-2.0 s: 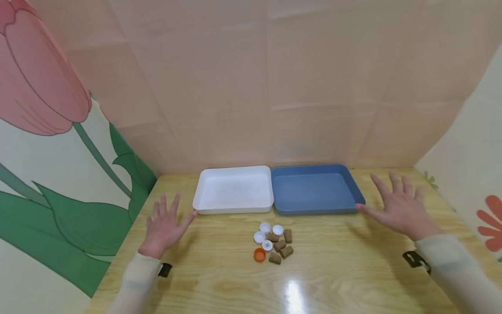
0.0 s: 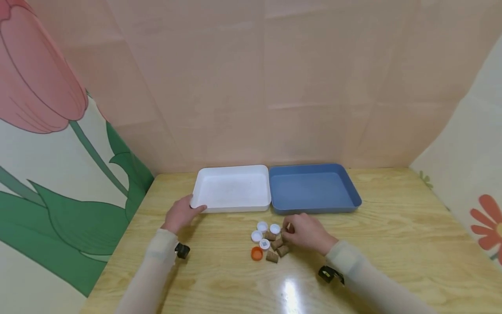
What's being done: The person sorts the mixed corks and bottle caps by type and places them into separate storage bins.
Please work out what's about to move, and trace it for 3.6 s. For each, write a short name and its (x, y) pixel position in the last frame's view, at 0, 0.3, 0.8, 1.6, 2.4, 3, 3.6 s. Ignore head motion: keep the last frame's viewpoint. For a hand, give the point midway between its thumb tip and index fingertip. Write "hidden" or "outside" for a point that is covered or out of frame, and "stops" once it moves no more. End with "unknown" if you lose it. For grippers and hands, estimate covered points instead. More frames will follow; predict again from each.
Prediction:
brown cork: (285, 234) (285, 234) (288, 232) (299, 200) (309, 185) (315, 184) hidden
right hand: (293, 233) (292, 234) (295, 230) (303, 200) (318, 186) (323, 183) (328, 184)

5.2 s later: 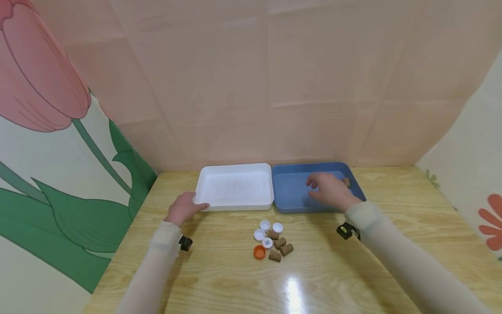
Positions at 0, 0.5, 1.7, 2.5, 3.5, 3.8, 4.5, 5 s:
brown cork: (287, 249) (287, 249) (286, 250) (285, 252) (291, 250) (295, 244) (307, 214) (315, 196)
right hand: (317, 190) (306, 218) (299, 251) (297, 254) (301, 252) (308, 245) (317, 219) (325, 199)

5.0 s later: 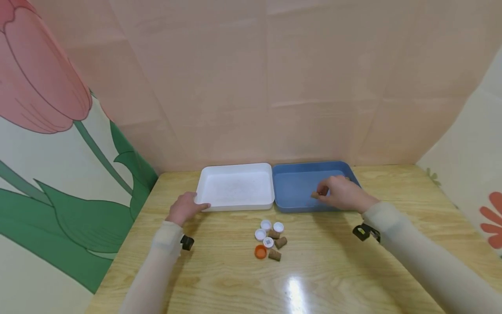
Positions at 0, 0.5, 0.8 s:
brown cork: (315, 195) (318, 189) (321, 183)
right hand: (325, 198) (328, 191) (331, 185)

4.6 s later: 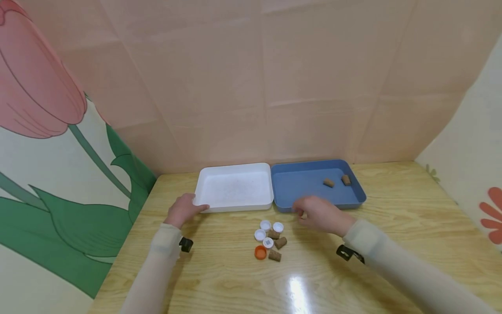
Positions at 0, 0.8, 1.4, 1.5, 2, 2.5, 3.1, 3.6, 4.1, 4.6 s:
brown cork: (281, 242) (281, 242) (280, 243) (280, 243) (280, 243) (280, 243) (284, 238) (293, 217) (299, 203) (306, 188)
right hand: (305, 218) (295, 238) (293, 243) (293, 243) (293, 245) (293, 246) (297, 241) (304, 223) (309, 207) (316, 192)

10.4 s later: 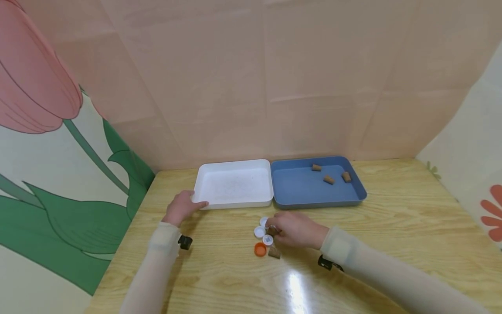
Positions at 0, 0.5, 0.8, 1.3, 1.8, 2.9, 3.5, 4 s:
brown cork: (272, 231) (272, 231) (273, 231) (274, 232) (275, 231) (281, 218) (289, 200) (299, 186)
right hand: (283, 235) (284, 235) (285, 234) (285, 234) (286, 233) (291, 223) (298, 204) (307, 188)

